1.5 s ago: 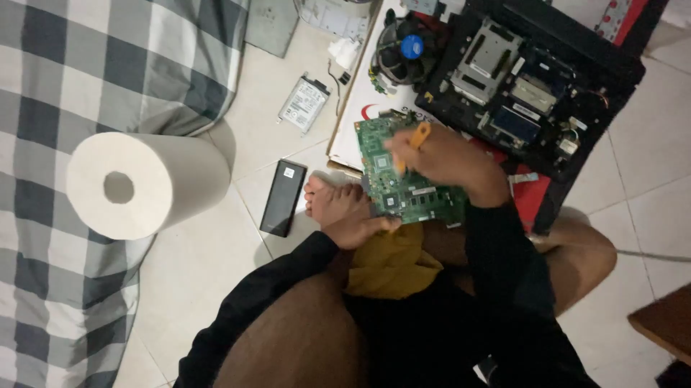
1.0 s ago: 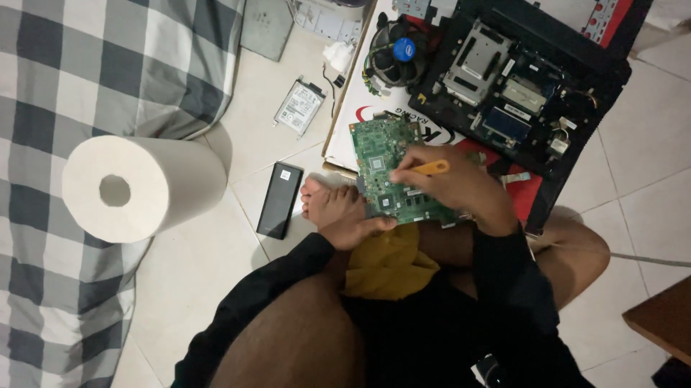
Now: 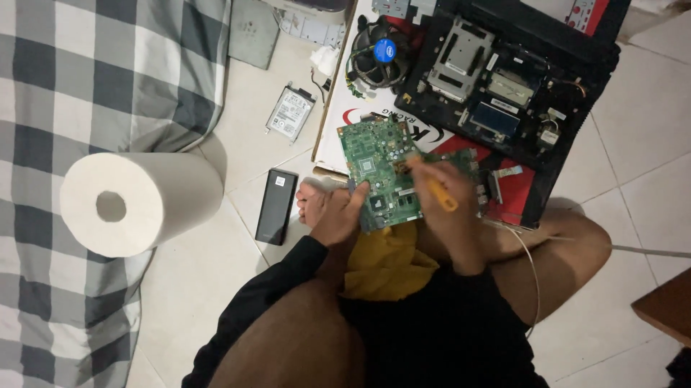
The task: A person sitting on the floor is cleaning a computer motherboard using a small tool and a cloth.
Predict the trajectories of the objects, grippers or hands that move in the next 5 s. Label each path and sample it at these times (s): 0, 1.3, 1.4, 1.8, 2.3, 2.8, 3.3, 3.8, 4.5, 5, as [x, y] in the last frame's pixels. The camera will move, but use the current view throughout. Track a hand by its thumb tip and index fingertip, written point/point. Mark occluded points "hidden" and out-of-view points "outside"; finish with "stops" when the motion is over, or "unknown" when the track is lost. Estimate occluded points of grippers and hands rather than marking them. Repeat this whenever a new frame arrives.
green motherboard: [393, 179] [397, 177] [398, 176] [395, 175] [408, 168] [397, 174] [397, 177] [394, 182] [402, 173] [401, 178]
small orange-handled brush: [433, 185] [424, 162] [409, 175] [422, 155] [403, 171] [393, 183] [397, 160] [373, 129] [413, 203] [444, 242]
left hand: [369, 188]/[355, 218] [368, 198]/[370, 179] [369, 198]/[371, 181] [358, 199]/[367, 178] [366, 183]/[346, 178] [372, 188]/[368, 186] [379, 192]/[359, 188] [366, 188]/[350, 212] [379, 204]/[373, 208] [388, 232]/[358, 216]
right hand: [414, 171]/[413, 166] [410, 149]/[406, 147] [394, 174]/[389, 164] [401, 148]/[397, 146] [385, 168]/[379, 160] [383, 189]/[366, 178] [382, 161]/[368, 161] [351, 130]/[349, 148] [389, 195]/[397, 218] [428, 237]/[420, 231]

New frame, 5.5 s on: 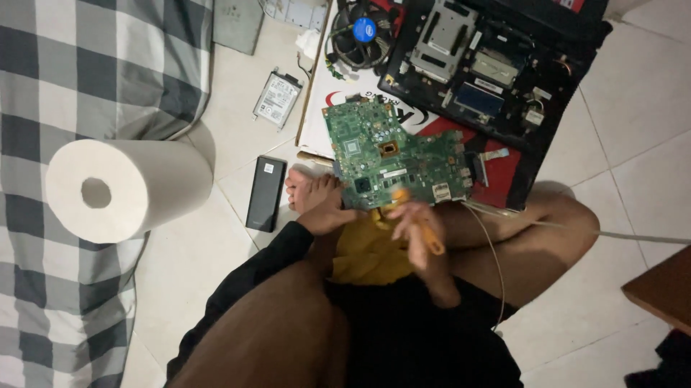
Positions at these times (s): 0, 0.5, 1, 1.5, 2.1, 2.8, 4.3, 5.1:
green motherboard: [388, 158] [391, 160] [392, 157] [388, 159] [390, 158] [385, 159] [385, 216] [388, 180]
small orange-handled brush: [421, 224] [412, 225] [399, 218] [414, 233] [402, 229] [401, 220] [455, 228] [439, 216]
left hand: [367, 217]/[349, 187] [370, 219]/[350, 186] [371, 218]/[351, 190] [374, 213]/[354, 192] [370, 208]/[345, 197] [372, 211]/[340, 204] [328, 192]/[343, 166] [344, 155]/[358, 114]
right hand: [412, 216]/[398, 212] [396, 219]/[383, 211] [385, 213]/[372, 219] [404, 235]/[390, 242] [393, 224]/[379, 229] [399, 212]/[383, 216] [427, 226]/[419, 229] [427, 197]/[421, 215]

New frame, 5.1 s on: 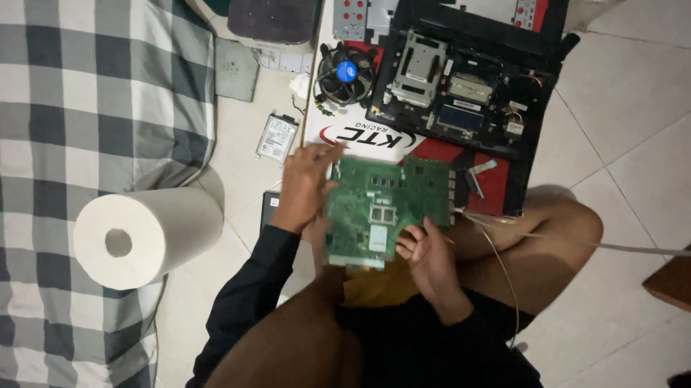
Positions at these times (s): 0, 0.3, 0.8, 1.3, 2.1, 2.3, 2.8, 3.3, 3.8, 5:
green motherboard: [382, 205] [389, 178] [389, 177] [389, 179] [389, 180] [390, 180] [389, 178] [390, 186] [388, 182] [395, 180]
small orange-handled brush: [436, 235] [428, 219] [421, 236] [398, 183] [388, 179] [378, 203] [379, 198] [396, 169] [371, 203] [381, 161]
left hand: [338, 186]/[345, 149] [328, 168]/[333, 159] [364, 205]/[358, 164] [343, 175]/[352, 141] [340, 175]/[352, 146] [339, 172]/[350, 148] [345, 166]/[349, 148] [338, 164]/[348, 160] [339, 161]/[345, 159] [337, 159]/[353, 145]
right hand: [422, 218]/[419, 235] [432, 201]/[419, 209] [415, 236]/[403, 228] [382, 184]/[373, 187] [382, 183]/[371, 185] [369, 205]/[358, 209] [375, 189]/[365, 192] [381, 172]/[373, 179] [363, 201]/[351, 204] [367, 172]/[358, 169]

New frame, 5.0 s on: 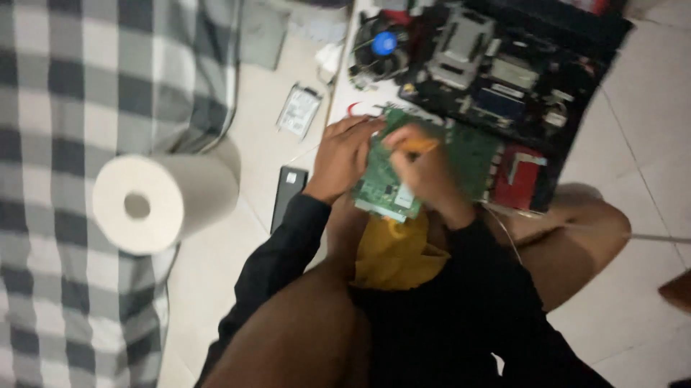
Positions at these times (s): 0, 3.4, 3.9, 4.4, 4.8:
small orange-handled brush: [412, 145] [517, 179] [512, 183] [518, 181] [500, 171]
left hand: [367, 138]/[387, 125] outside unknown
right hand: [396, 155]/[387, 151] [499, 161]/[494, 170] [498, 164]/[492, 172] [500, 164]/[498, 165] [478, 166]/[478, 163]

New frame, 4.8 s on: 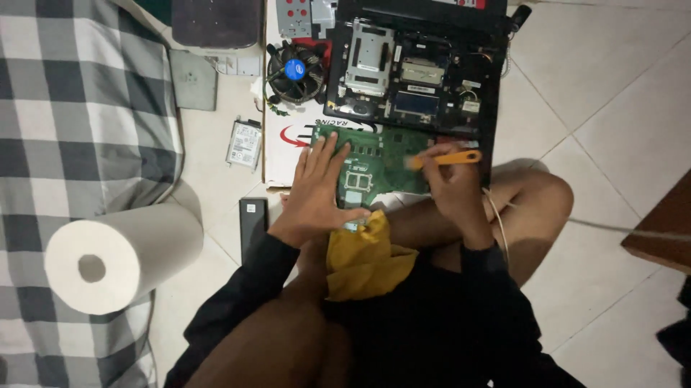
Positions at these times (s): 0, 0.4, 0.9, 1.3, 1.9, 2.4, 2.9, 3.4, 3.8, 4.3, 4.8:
green motherboard: [365, 167] [365, 169] [368, 185] stops
small orange-handled brush: [445, 160] [430, 150] [422, 167] [423, 149] [419, 163] [408, 165] [399, 158] [379, 170] [387, 166] [382, 172] [366, 215]
left hand: [373, 216]/[348, 147] [373, 214]/[345, 147] [378, 213]/[345, 146] [378, 215]/[343, 145] [376, 211]/[343, 145] [365, 200]/[344, 145] [358, 203]/[344, 146] [355, 200]/[342, 145] [358, 205]/[343, 146] [352, 201]/[343, 146] [348, 182]/[343, 146]
right hand: [423, 160]/[423, 157] [412, 157]/[408, 155] [409, 169]/[406, 167] [409, 155]/[404, 156] [410, 172]/[404, 175] [400, 175]/[394, 173] [383, 172]/[376, 173] [370, 181]/[366, 178] [371, 183]/[367, 180] [371, 181]/[368, 182] [361, 221]/[361, 217]

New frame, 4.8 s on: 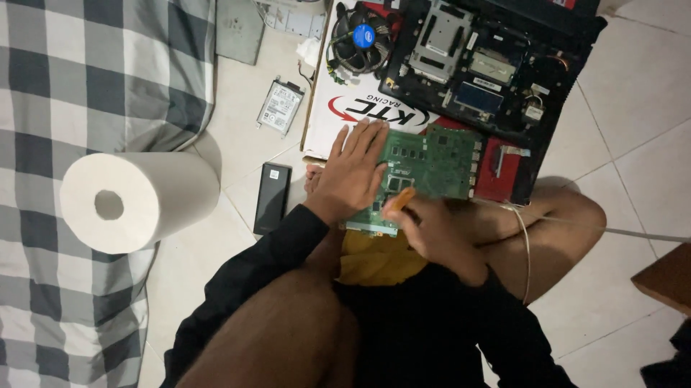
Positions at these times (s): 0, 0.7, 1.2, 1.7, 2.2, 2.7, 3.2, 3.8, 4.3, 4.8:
green motherboard: [404, 172] [401, 173] [403, 174] [404, 173] [400, 170] [404, 171] [396, 167] [390, 161] [395, 164] [392, 159]
small orange-handled brush: [397, 202] [406, 194] [432, 151] [431, 131] [410, 135] [412, 118] [369, 141] [388, 145] [437, 116] [439, 141]
left hand: [385, 163]/[388, 124] [386, 162]/[387, 125] [386, 163]/[387, 125] [380, 160]/[387, 122] [378, 160]/[385, 121] [389, 175]/[380, 108] [380, 180]/[353, 101] [382, 168]/[376, 110] stops
right hand: [392, 208]/[391, 203] [402, 201]/[401, 203] [407, 164]/[401, 165] [417, 145]/[413, 143] [408, 140]/[403, 139] [402, 133]/[398, 131] [372, 146]/[375, 154] [397, 154]/[392, 150] [417, 131]/[416, 133] [426, 150]/[422, 149]

